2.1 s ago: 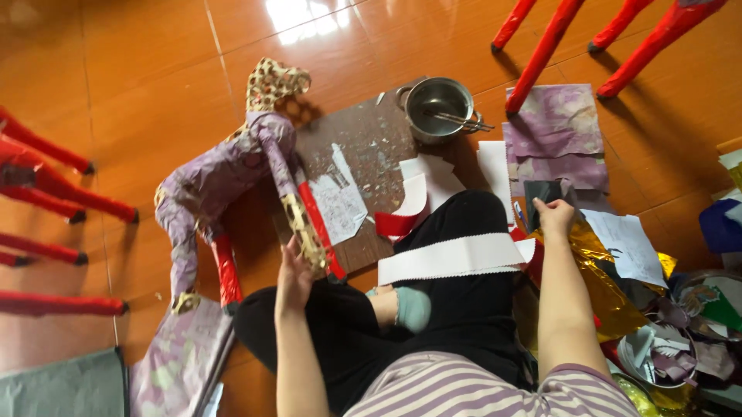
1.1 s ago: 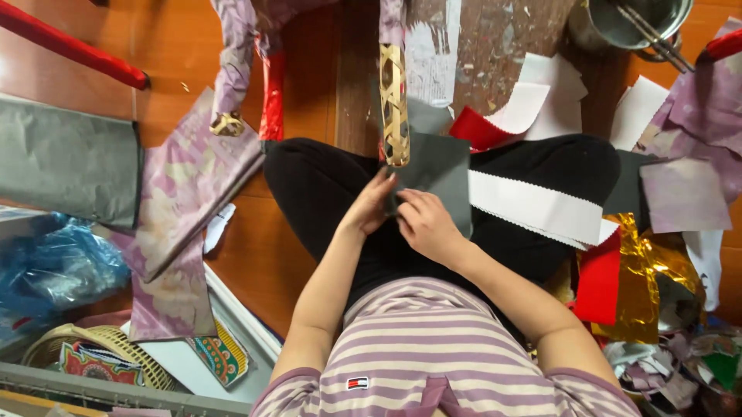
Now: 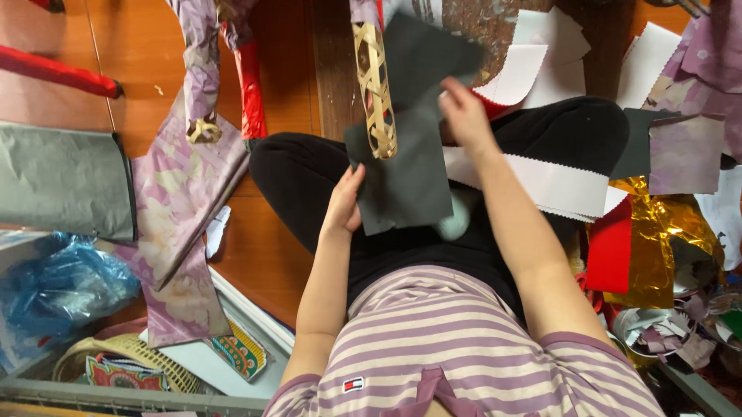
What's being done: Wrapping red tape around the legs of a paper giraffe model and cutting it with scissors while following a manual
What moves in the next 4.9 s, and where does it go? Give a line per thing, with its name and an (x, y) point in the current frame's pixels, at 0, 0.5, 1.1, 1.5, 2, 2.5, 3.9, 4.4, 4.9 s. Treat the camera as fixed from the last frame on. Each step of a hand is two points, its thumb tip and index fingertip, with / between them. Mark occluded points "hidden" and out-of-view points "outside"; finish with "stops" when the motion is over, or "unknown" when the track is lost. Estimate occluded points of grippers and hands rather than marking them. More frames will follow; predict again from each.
paper-covered bamboo animal model: (366, 29) (366, 29) (366, 29) (367, 31) (364, 33) (364, 31) (361, 35) outside outside
dark grey paper square: (400, 176) (385, 151) (349, 133) (363, 137) (380, 126) (400, 134) (379, 137) (383, 143) (388, 147)
dark grey paper square: (431, 58) (526, 8) stops
red strip with white backing: (545, 185) (545, 185) (545, 185) (545, 185) (545, 185) (545, 185) (545, 185) (530, 166) (600, 12)
left hand: (365, 164)/(369, 155) (354, 156)/(356, 144) (324, 154)/(377, 150) (385, 153)/(371, 139) (380, 110)/(366, 96) (391, 103)/(358, 82) (392, 98)/(384, 103) (396, 98)/(389, 109) (397, 100)/(390, 100)
right hand: (438, 97)/(442, 86) (411, 155)/(414, 146) (383, 151)/(386, 155) (379, 123)/(386, 126) (375, 110)/(377, 98) (435, 95)/(425, 86) (441, 130)/(442, 116) (467, 117)/(474, 124) outside

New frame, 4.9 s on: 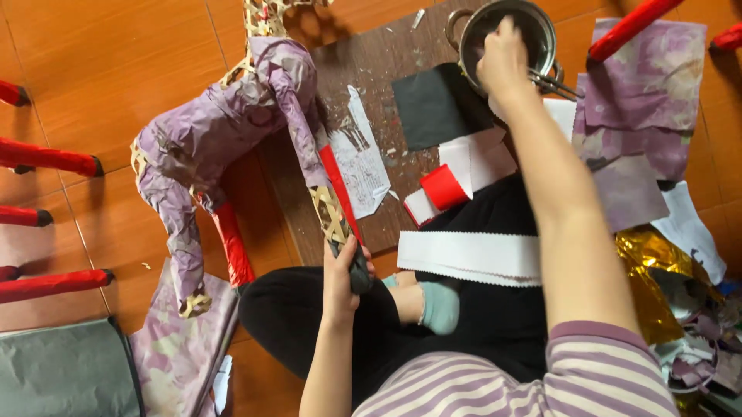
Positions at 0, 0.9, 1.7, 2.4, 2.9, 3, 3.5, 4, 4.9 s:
paper-covered bamboo animal model: (226, 125) (295, 167) (306, 177) (306, 177) (307, 178) (307, 173) (225, 171) (225, 172) (214, 166)
dark grey paper square: (358, 272) (356, 274) (358, 281) (358, 281) (357, 290) hidden hidden hidden (317, 325)
red strip with white backing: (499, 107) (398, 251) (379, 241) (407, 234) (405, 239) (406, 237) (392, 232) (393, 236) (365, 220)
left hand: (353, 236)/(348, 234) (294, 251)/(308, 226) (323, 264)/(328, 266) (335, 256)/(333, 259) (347, 253)/(337, 237) (361, 253)/(339, 236) (331, 254)/(338, 235) (327, 265)/(302, 243) (349, 233)/(321, 222)
right hand: (488, 54)/(494, 42) (346, 278)/(331, 276) (371, 254)/(374, 251) (358, 255)/(362, 241) (359, 250)/(367, 241) (364, 248)/(372, 252) (336, 252)/(352, 214) (320, 245)/(326, 224) (353, 225)/(357, 231)

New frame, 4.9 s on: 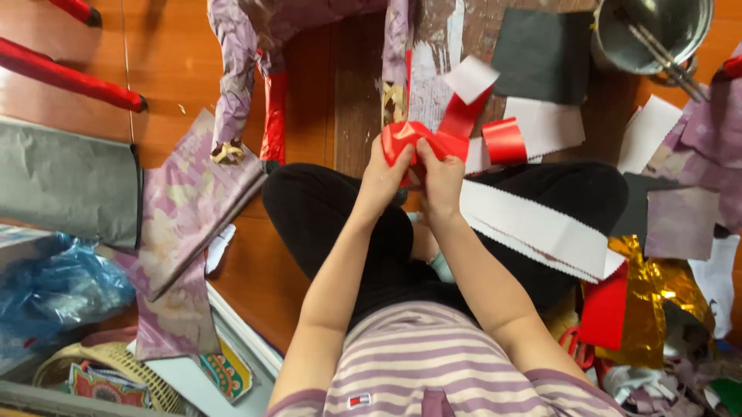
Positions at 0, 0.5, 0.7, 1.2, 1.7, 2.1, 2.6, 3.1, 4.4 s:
paper-covered bamboo animal model: (307, 14) (315, 6) (316, 7) outside outside outside outside outside outside
red strip with white backing: (450, 130) (455, 118) (464, 111) (451, 102) (398, 82) (425, 112) (417, 111) (383, 148) (385, 115)
left hand: (413, 145)/(384, 127) (409, 152)/(389, 134) (412, 156)/(392, 126) (419, 161)/(366, 117) (432, 79)/(450, 46) (397, 129)/(374, 114) (394, 141)/(373, 114) (408, 151)/(359, 99) (404, 119)/(369, 83)
right hand: (417, 141)/(417, 150) (423, 152)/(416, 160) (379, 141)/(391, 136) (381, 136)/(391, 127) (407, 153)/(426, 132) (405, 122)/(410, 138) (387, 119)/(377, 121) (374, 111)/(372, 112) (397, 92)/(387, 89)

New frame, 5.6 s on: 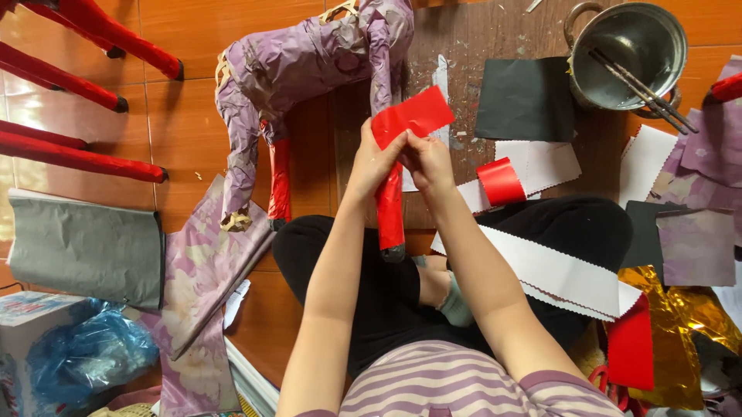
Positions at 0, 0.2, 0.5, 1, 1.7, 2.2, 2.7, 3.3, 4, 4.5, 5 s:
paper-covered bamboo animal model: (315, 60) (316, 62) (313, 67) (308, 61) (326, 59) (331, 50) (319, 58) (309, 63) (307, 64) (306, 61) (302, 57)
red strip with white backing: (400, 130) (401, 130) (395, 191) (392, 179) (386, 178) (387, 172) (425, 160) (425, 136) (418, 125) (425, 161) (418, 165)
glue chopstick: (640, 90) (640, 90) (640, 90) (640, 90) (643, 84) (641, 67) (535, 88) (390, 155) (391, 139) (544, 96) (651, 82)
left hand: (410, 129)/(377, 112) (407, 136)/(378, 116) (409, 146)/(381, 112) (367, 111)/(376, 107) (379, 110)/(381, 130) (373, 108)/(383, 118) (383, 108)/(386, 91) (360, 109)/(378, 90) (351, 110)/(376, 92) (347, 111)/(376, 90) (341, 111)/(381, 88)
right hand: (406, 127)/(410, 141) (418, 134)/(428, 131) (382, 122)/(386, 130) (376, 116)/(380, 106) (631, 99)/(629, 101) (639, 110)/(636, 102) (566, 135)/(559, 110) (420, 193)/(406, 173) (411, 175)/(398, 153) (565, 129)/(550, 105) (469, 96)/(473, 88)

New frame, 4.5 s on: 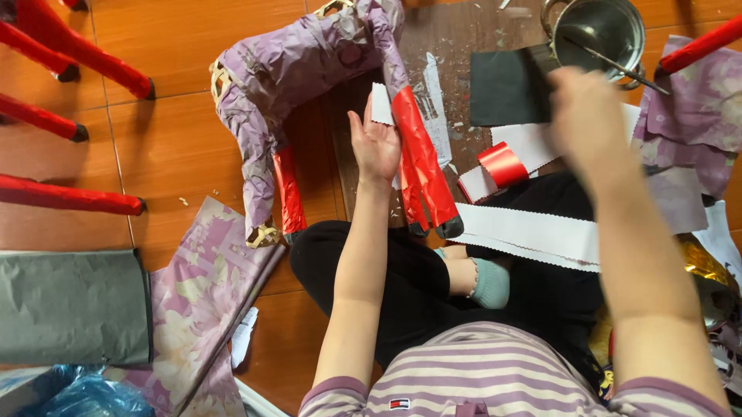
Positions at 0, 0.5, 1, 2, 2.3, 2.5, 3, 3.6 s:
paper-covered bamboo animal model: (304, 64) (307, 56) (303, 56) (305, 59) (301, 61) (304, 62) (313, 55) (347, 13)
dark grey paper square: (450, 227) (450, 227) (450, 227) (450, 227) (450, 227) (450, 227) (442, 228) (494, 97)
red strip with white backing: (422, 156) (420, 160) (432, 182) (438, 150) (445, 158) (444, 160) (414, 159) (449, 37)
glue chopstick: (543, 75) (613, 61) stops
left hand: (350, 111)/(375, 88) (352, 108)/(389, 83) (349, 109)/(387, 85) (403, 106)/(392, 92) (402, 110)/(387, 94) (405, 115)/(384, 102) (235, 198)/(207, 197) (305, 169)/(317, 160)
right hand: (568, 102)/(550, 82) (472, 83)/(474, 76) (392, 97)/(402, 93) (410, 95)/(419, 89) (390, 81)/(414, 48) (398, 70)/(409, 50) (442, 186)/(422, 178) (533, 100)/(541, 98)

